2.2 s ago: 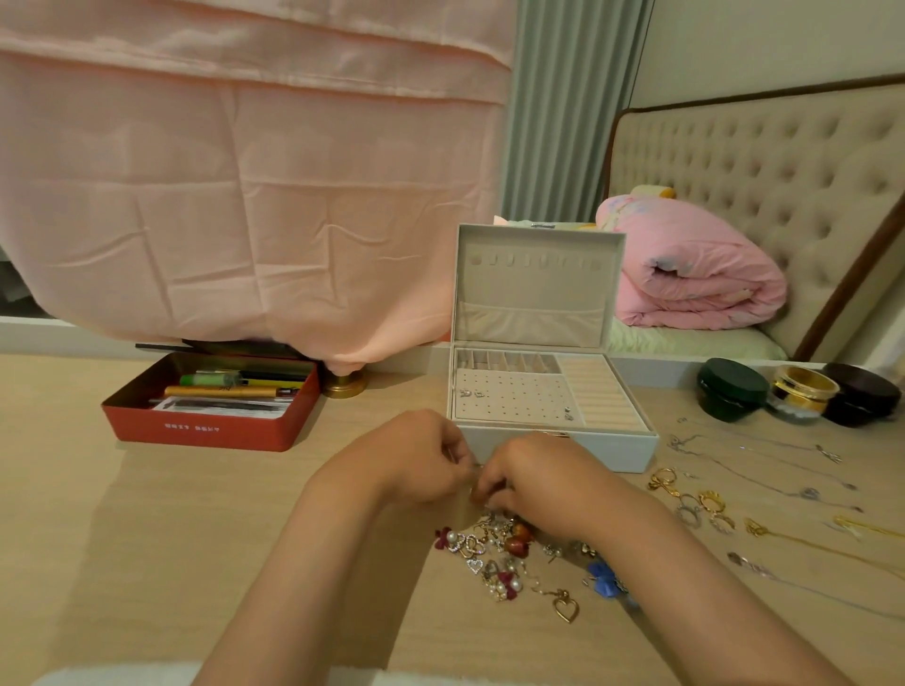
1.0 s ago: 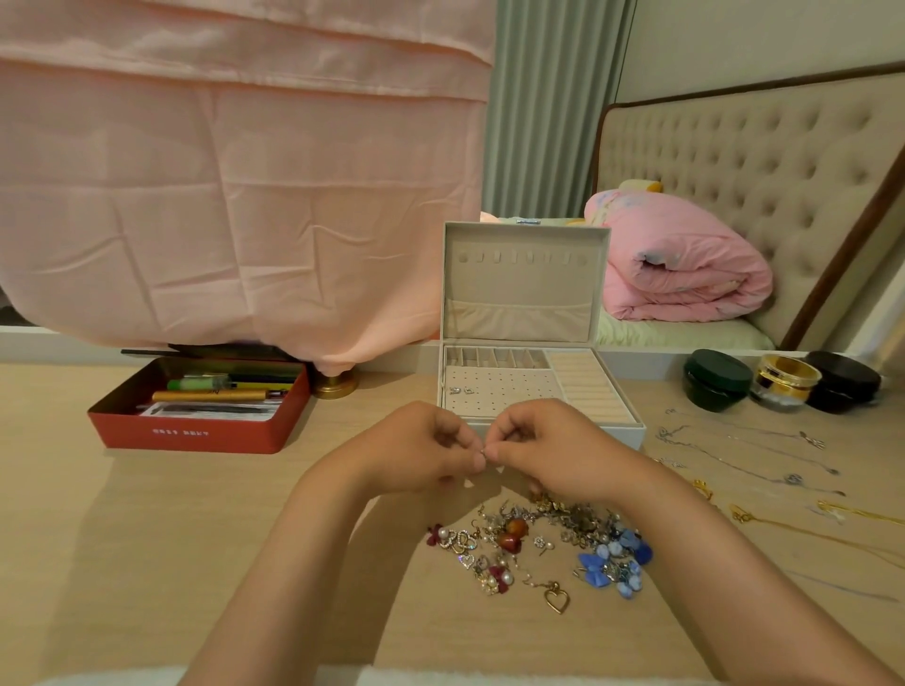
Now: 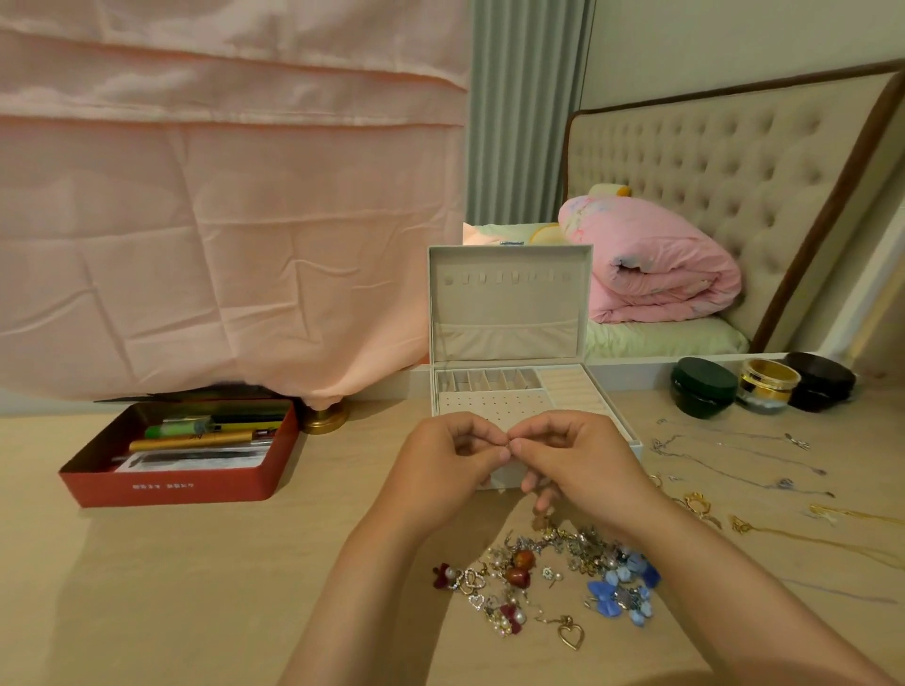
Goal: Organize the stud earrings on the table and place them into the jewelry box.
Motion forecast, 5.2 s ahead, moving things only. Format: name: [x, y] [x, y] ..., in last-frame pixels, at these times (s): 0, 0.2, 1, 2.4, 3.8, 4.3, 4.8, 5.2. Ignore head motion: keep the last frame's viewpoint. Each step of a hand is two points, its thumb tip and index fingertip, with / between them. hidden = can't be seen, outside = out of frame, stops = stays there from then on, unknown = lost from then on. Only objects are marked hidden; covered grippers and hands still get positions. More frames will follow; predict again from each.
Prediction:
small silver drop earring: [508, 446] [525, 411] [527, 380] stops
gold stud earring: [542, 525] [542, 525] [542, 525] hidden [488, 432] [445, 427] [446, 432] [453, 431]
left hand: [508, 452]/[506, 446] [525, 412]/[528, 406] [510, 385]/[529, 374] [512, 512]/[520, 506] [484, 434]/[486, 434] [435, 431]/[442, 410] [439, 429]/[441, 406] [444, 438]/[445, 429]
right hand: [511, 448]/[507, 439] [530, 407]/[525, 404] [531, 373]/[523, 376] [536, 522]/[534, 506] [492, 434]/[485, 424] [454, 423]/[444, 423] [448, 425]/[436, 424] [462, 416]/[452, 414]

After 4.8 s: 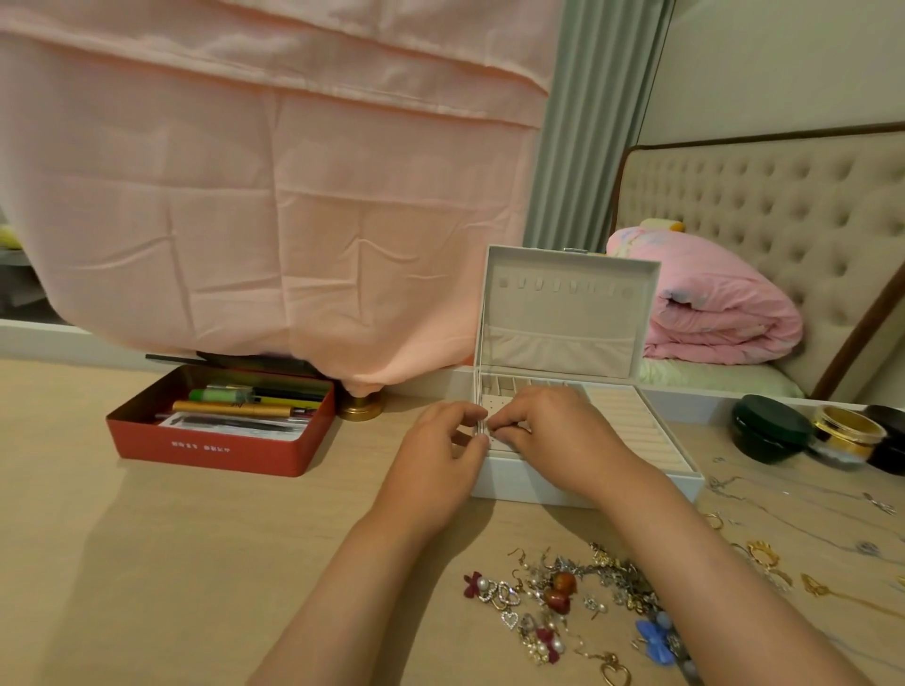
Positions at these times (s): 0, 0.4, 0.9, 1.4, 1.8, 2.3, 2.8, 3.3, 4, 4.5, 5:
silver dangling earring: hidden hidden hidden [542, 545] [539, 478] [560, 408] [568, 377] [565, 394] stops
linked hearts earring: [503, 594] [503, 594] [503, 594] [503, 594] [503, 594] [503, 594] [503, 594] [503, 594] [503, 594] [505, 596] [497, 573]
left hand: [484, 428]/[489, 404] [490, 437]/[491, 428] [504, 528]/[515, 531] [534, 533]/[545, 525] [539, 496]/[534, 488] [560, 414]/[555, 406] [564, 373]/[566, 371] [550, 370]/[559, 367] [502, 575]/[500, 562] [514, 586]/[508, 560] [519, 562]/[517, 556]
right hand: [494, 425]/[481, 423] [512, 416]/[500, 413] [520, 559]/[541, 552] [536, 523]/[545, 542] [541, 472]/[536, 473] [567, 418]/[562, 405] [574, 378]/[571, 374] [573, 374]/[566, 364] [518, 566]/[498, 553] [526, 561]/[522, 569] [533, 555]/[519, 548]

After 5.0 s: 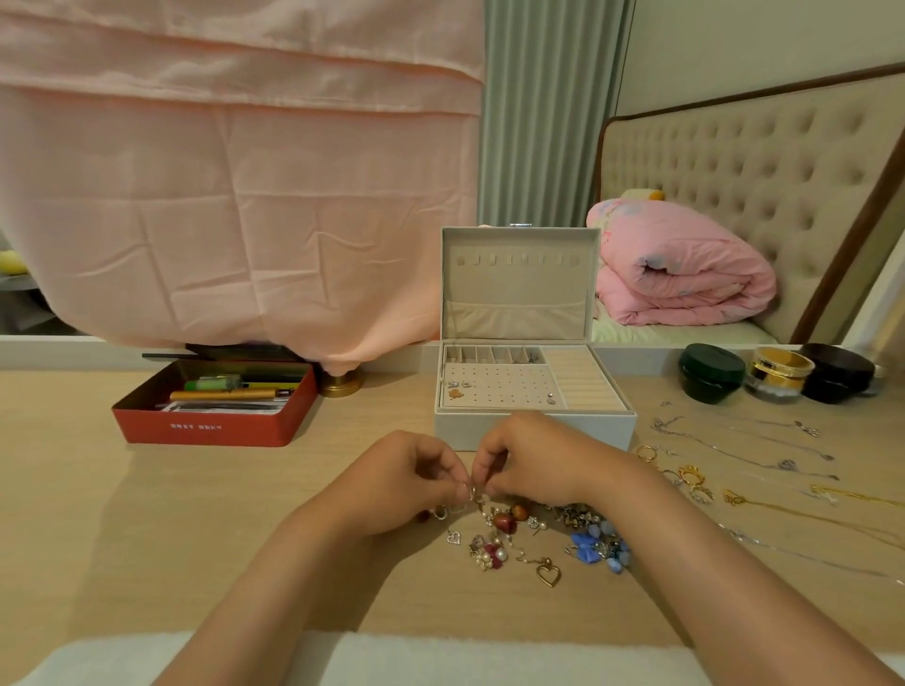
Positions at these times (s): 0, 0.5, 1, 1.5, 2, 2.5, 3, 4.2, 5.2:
linked hearts earring: [452, 505] [474, 431] [502, 339] [502, 348] [503, 352] stops
silver hook earring: [517, 489] [517, 489] [517, 489] [517, 489] [517, 489] [517, 489] [515, 487] [525, 345] [526, 352]
left hand: [469, 493]/[467, 489] [470, 405]/[468, 405] [493, 330]/[497, 330] [498, 343]/[499, 340] [509, 346]/[514, 347] [516, 469]/[530, 467] [512, 494]/[513, 487] [514, 344]/[526, 333] [552, 461]/[555, 466]
right hand: [484, 489]/[472, 484] [473, 428]/[473, 415] [510, 341]/[509, 338] [512, 343]/[506, 331] [522, 343]/[509, 338] [560, 477]/[526, 469] [517, 478]/[508, 478] [535, 346]/[527, 348] [573, 475]/[556, 469]

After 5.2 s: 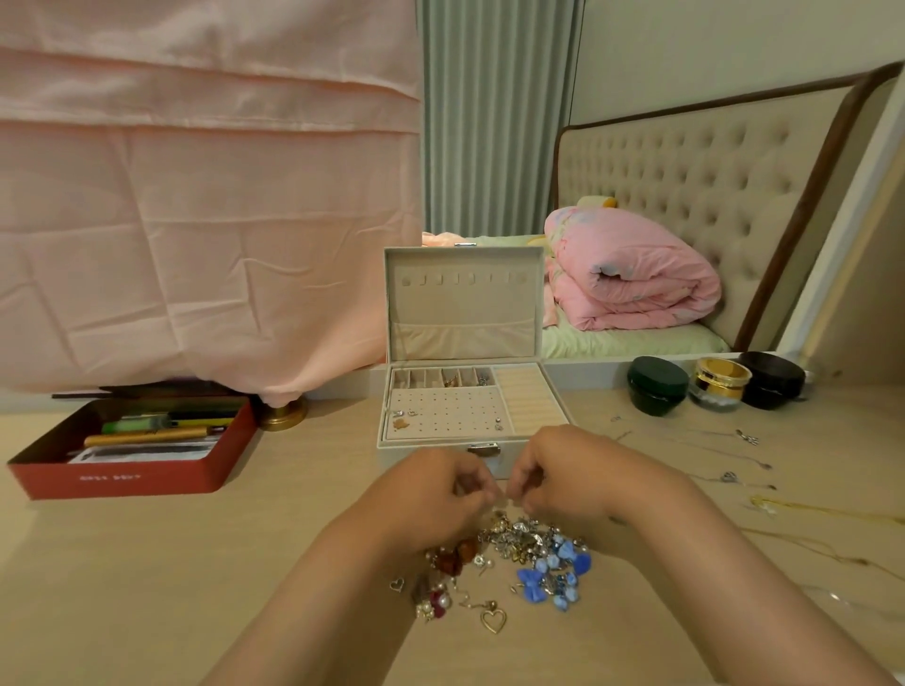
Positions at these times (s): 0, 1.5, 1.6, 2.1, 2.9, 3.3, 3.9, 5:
small silver stud earring: [502, 513] [448, 403] [434, 394] [402, 392] [407, 390] [419, 407] stops
amber bead earring: [467, 549] [467, 549] [467, 549] [467, 549] [467, 549] [467, 549] [467, 549] [452, 437]
left hand: [496, 493]/[500, 497] [406, 403]/[414, 404] [367, 402]/[380, 400] [383, 411]/[383, 382] [384, 409]/[389, 387] [401, 411]/[412, 399] [401, 414]/[407, 396] [452, 450]/[445, 440]
right hand: [520, 505]/[503, 500] [452, 407]/[447, 399] [437, 399]/[430, 392] [404, 391]/[395, 386] [408, 391]/[398, 388] [424, 405]/[414, 404] [431, 396]/[421, 393] [454, 445]/[453, 434]

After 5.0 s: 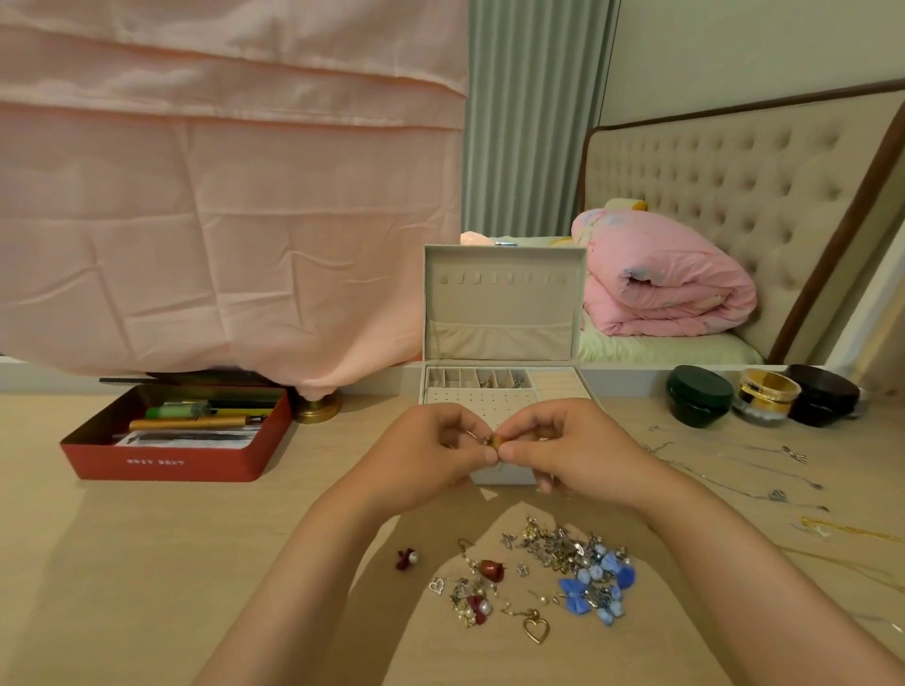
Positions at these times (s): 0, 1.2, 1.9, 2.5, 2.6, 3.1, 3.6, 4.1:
amber bead earring: [495, 443] [465, 376] [468, 380] stops
dark red rosebud earring: [491, 570] [491, 570] [491, 570] [491, 570] [485, 572] [473, 453] [481, 350] [465, 373]
left hand: [496, 456]/[488, 445] [453, 373]/[470, 379] [453, 368]/[468, 362] [473, 552]/[476, 539] [472, 564]/[475, 550] [476, 461]/[478, 461] [460, 360]/[467, 340] [448, 370]/[468, 374]
right hand: [498, 451]/[496, 440] [471, 372]/[465, 374] [481, 357]/[471, 365] [495, 597]/[486, 559] [490, 601]/[488, 567] [482, 459]/[484, 451] [486, 352]/[481, 344] [466, 371]/[463, 372]

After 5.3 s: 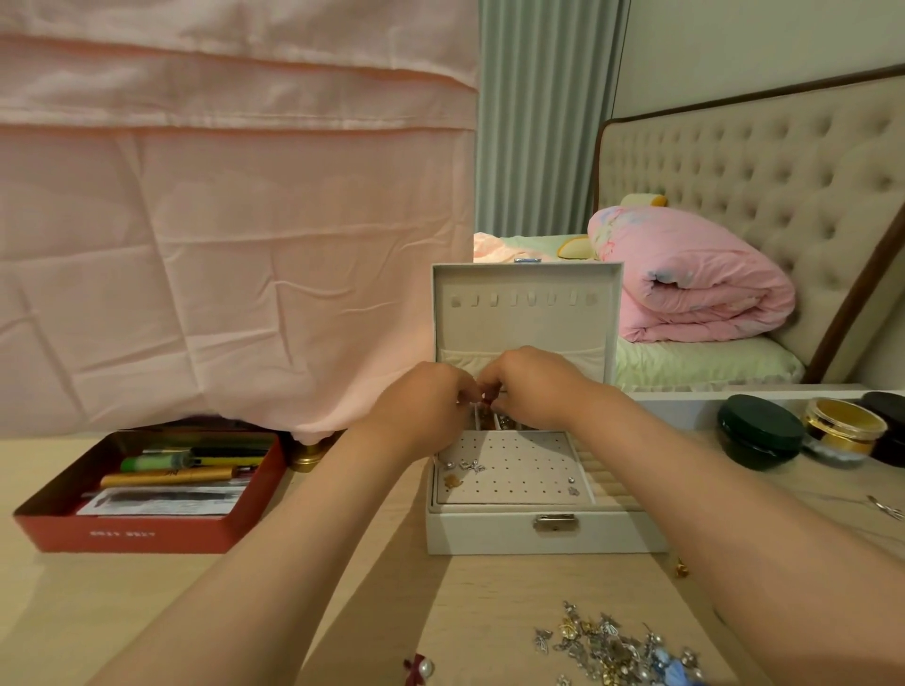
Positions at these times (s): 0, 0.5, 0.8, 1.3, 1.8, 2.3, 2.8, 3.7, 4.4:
dark red rosebud earring: [484, 400] [484, 410] [483, 413] [497, 428] [497, 428] [497, 428] [497, 428] hidden hidden
blue flower bead earring: [669, 669] [669, 669] [669, 669] [669, 669] [669, 669] [654, 654] [592, 544] [475, 405] [469, 418]
left hand: [461, 396]/[482, 392] [495, 414]/[487, 409] [505, 424]/[495, 400] [505, 445]/[503, 414] [593, 627]/[596, 605] [605, 685]/[617, 636] [603, 603]/[592, 571] [443, 399]/[460, 394] [455, 414]/[470, 404]
right hand: [496, 399]/[475, 399] [490, 401]/[478, 403] [496, 401]/[487, 407] [517, 430]/[504, 417] [651, 659]/[634, 632] [652, 655]/[623, 629] [609, 556]/[581, 519] [473, 403]/[465, 397] [477, 411]/[475, 418]

